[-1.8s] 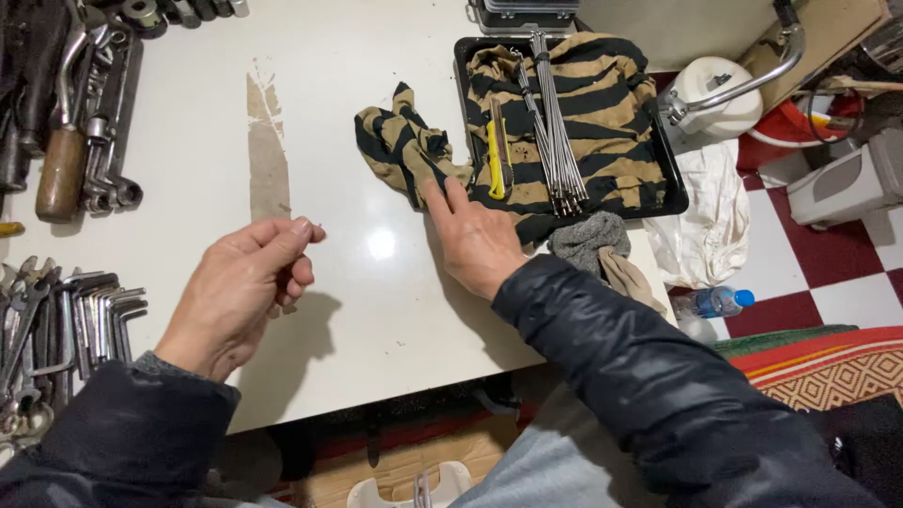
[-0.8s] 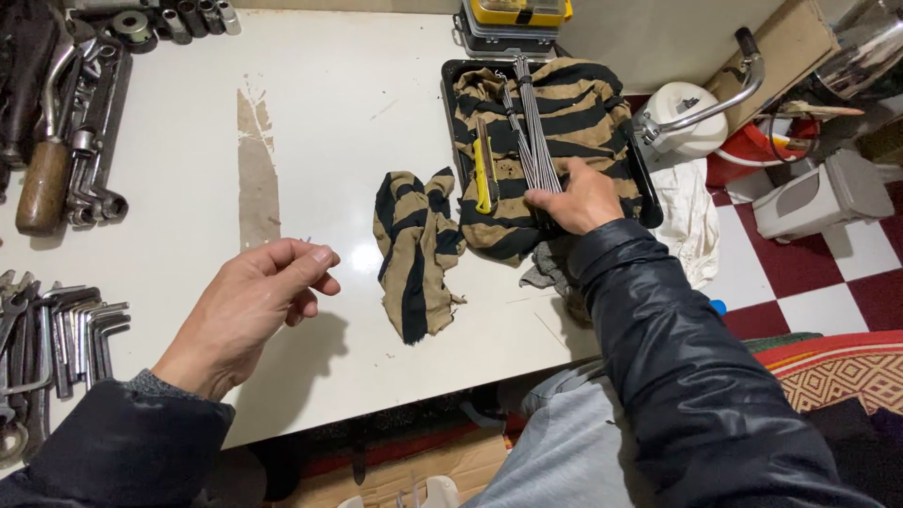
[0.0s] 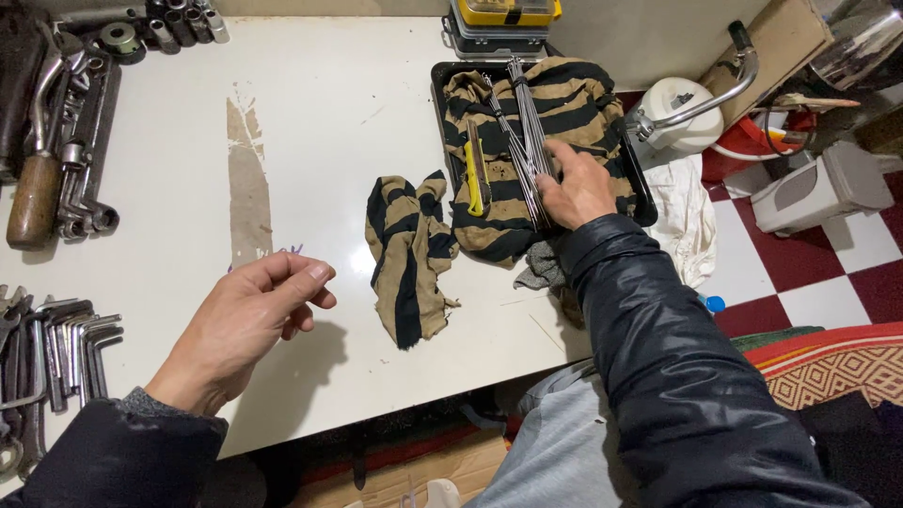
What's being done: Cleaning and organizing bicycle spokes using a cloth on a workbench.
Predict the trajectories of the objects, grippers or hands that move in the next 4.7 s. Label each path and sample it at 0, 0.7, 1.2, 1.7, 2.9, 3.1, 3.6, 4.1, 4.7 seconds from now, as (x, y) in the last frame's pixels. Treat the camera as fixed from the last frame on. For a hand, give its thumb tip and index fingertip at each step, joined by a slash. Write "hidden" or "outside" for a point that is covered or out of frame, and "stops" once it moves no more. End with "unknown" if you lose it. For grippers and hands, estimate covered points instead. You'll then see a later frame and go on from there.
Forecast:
bundle of bicycle spokes: (515, 155) (507, 142) (504, 141) (503, 142) (526, 117) (519, 118) (510, 121) stops
bundle of bicycle spokes: (533, 135) (527, 132) (525, 127) (526, 122) hidden hidden (530, 113) stops
left hand: (319, 271)/(336, 287) (320, 276)/(328, 287) (328, 279)/(336, 292) (331, 282)/(337, 296) (336, 288)/(342, 300) stops
right hand: (546, 178)/(546, 143) (531, 187)/(536, 186) (515, 186)/(525, 161) (515, 177)/(524, 162) (544, 148)/(544, 149) (539, 149)/(542, 152) (522, 149)/(531, 158) (499, 152)/(530, 123) (512, 157)/(512, 148)

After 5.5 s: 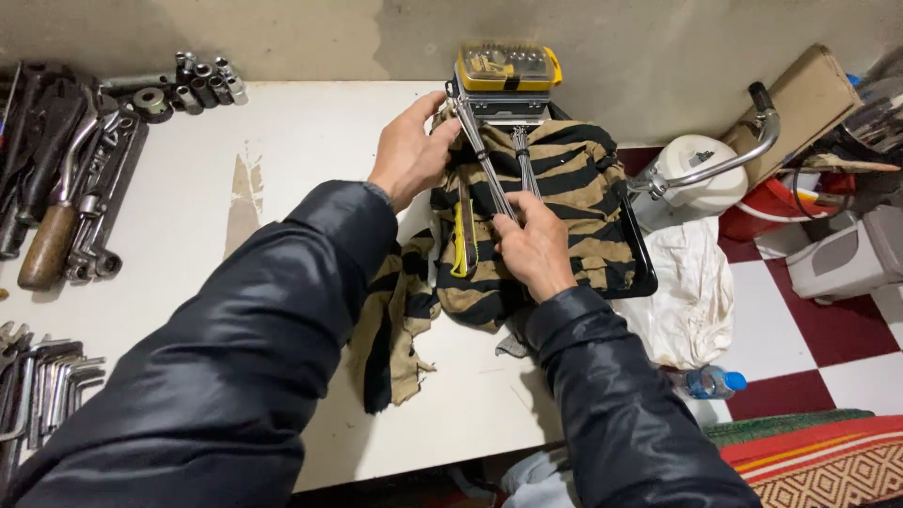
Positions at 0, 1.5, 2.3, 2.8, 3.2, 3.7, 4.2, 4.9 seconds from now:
bundle of bicycle spokes: (488, 169) (469, 179) (455, 194) (448, 199) (444, 203) (463, 236) (484, 246) (530, 249)
bundle of bicycle spokes: (528, 175) (528, 175) (524, 197) (523, 197) (525, 196) (528, 196) (547, 203) (562, 243)
large striped cloth: (533, 212) (553, 218) stops
left hand: (451, 128)/(444, 94) (455, 142)/(464, 169) (441, 160)/(449, 176) (435, 160)/(441, 180) (420, 153)/(428, 168) (447, 170)/(449, 194) (481, 185)/(475, 210) (509, 180)/(510, 206)
right hand: (502, 222)/(498, 206) (494, 260)/(500, 221) (512, 263)/(524, 265) (519, 253)/(527, 264) (537, 244)/(542, 243) (536, 246)/(549, 231) (562, 211)/(552, 223) (551, 294)/(547, 271)

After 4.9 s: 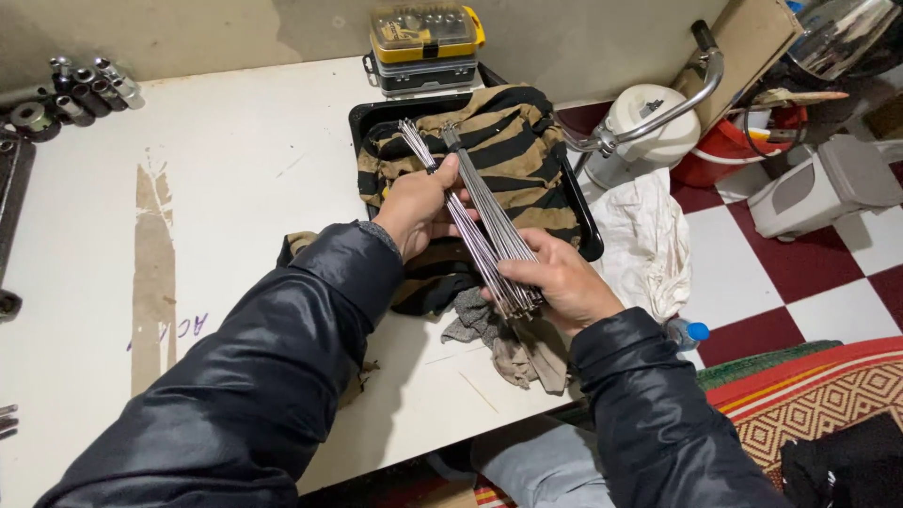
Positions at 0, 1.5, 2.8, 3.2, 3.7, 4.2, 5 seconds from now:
bundle of bicycle spokes: (466, 226) (523, 210) stops
bundle of bicycle spokes: (492, 216) (536, 201) (543, 209) stops
yellow utility knife: hidden (412, 231) (413, 200) (419, 206) (530, 182) (573, 200) (569, 210)
left hand: (451, 154)/(459, 181) (412, 235)/(376, 226) (440, 225)/(398, 232) (449, 227)/(418, 243) (458, 190)/(459, 187) (427, 166)/(405, 142) (357, 397)/(347, 355)
right hand: (500, 270)/(496, 246) (527, 261)/(561, 218) (530, 239)/(559, 205) (448, 236)/(461, 221) (530, 226)/(549, 197) (571, 228)/(586, 214) (758, 346)/(763, 343)

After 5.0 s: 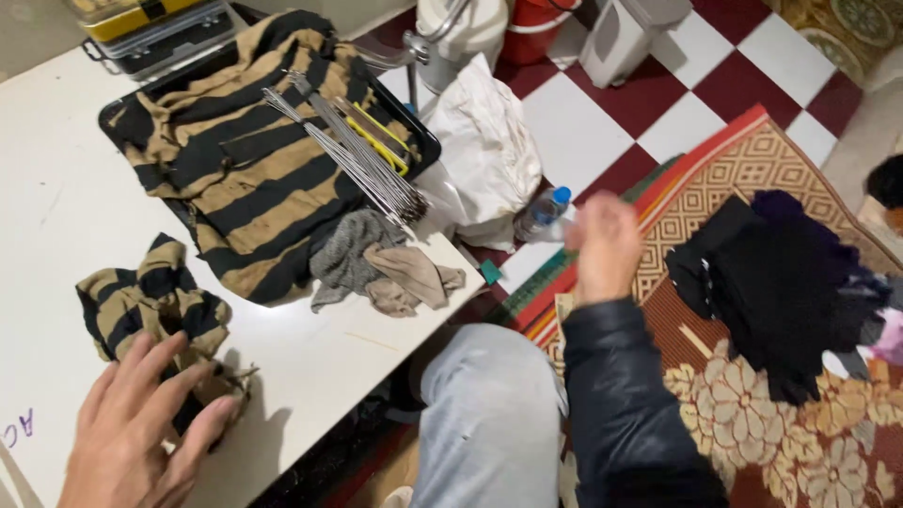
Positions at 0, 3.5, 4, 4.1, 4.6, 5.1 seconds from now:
left hand: (233, 413)/(208, 379) outside/(285, 487) (306, 481)/(286, 466) stops
right hand: (590, 206)/(594, 201) (464, 145)/(482, 122) (374, 241)/(387, 180) (378, 240)/(390, 179) (412, 209)/(412, 169) (399, 233)/(396, 182)

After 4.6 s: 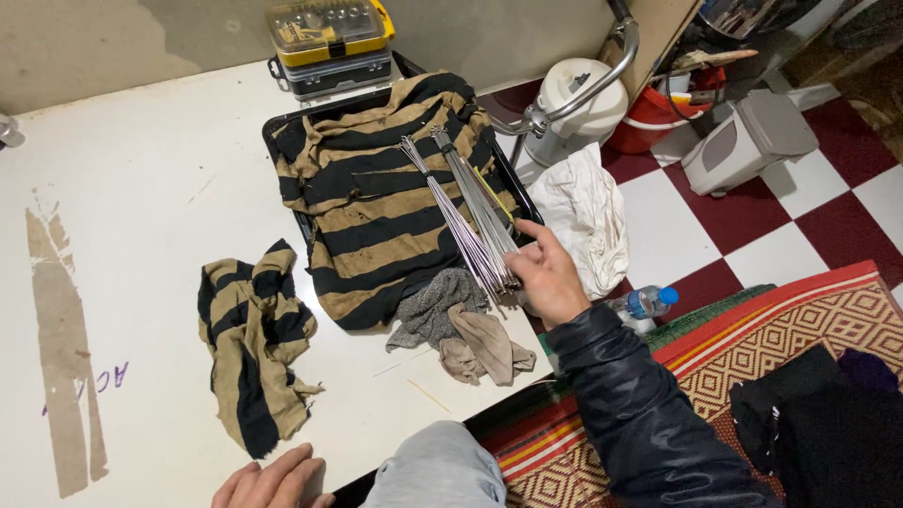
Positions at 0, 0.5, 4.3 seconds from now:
white sack: (583, 216) (583, 216) (602, 330)
left hand: (332, 490)/(317, 465) (334, 491)/(317, 462) (261, 481)/(272, 469)
right hand: (512, 260)/(518, 220) (492, 280)/(502, 230) (604, 353)/(583, 349)

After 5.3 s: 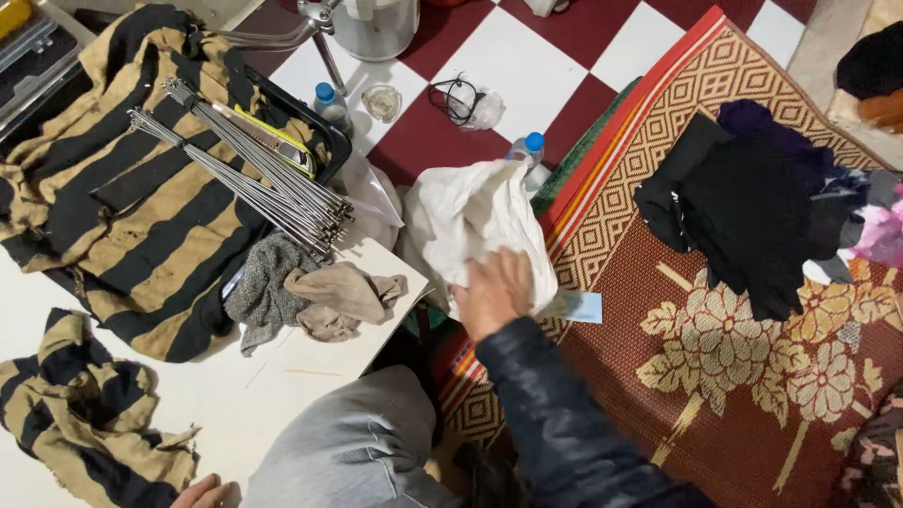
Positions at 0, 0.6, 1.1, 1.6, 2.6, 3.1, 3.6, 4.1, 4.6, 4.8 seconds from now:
white sack: (477, 229) (462, 239) (448, 234) (453, 233) (471, 216) (477, 218) (463, 215) (443, 220) (444, 222) (410, 240)
left hand: (237, 481)/(240, 480) (220, 493)/(211, 481) (248, 503)/(224, 486) (260, 505)/(232, 487) outside/(219, 491) outside/(219, 494) outside/(220, 496) outside/(211, 500) stops
right hand: (456, 287)/(471, 260) (421, 319)/(425, 311) (439, 264)/(491, 198) (429, 258)/(469, 233) (439, 242)/(448, 242) (455, 248)/(468, 244) (485, 247)/(499, 221) (454, 237)/(486, 240) (432, 258)/(481, 244) (440, 246)/(471, 214)

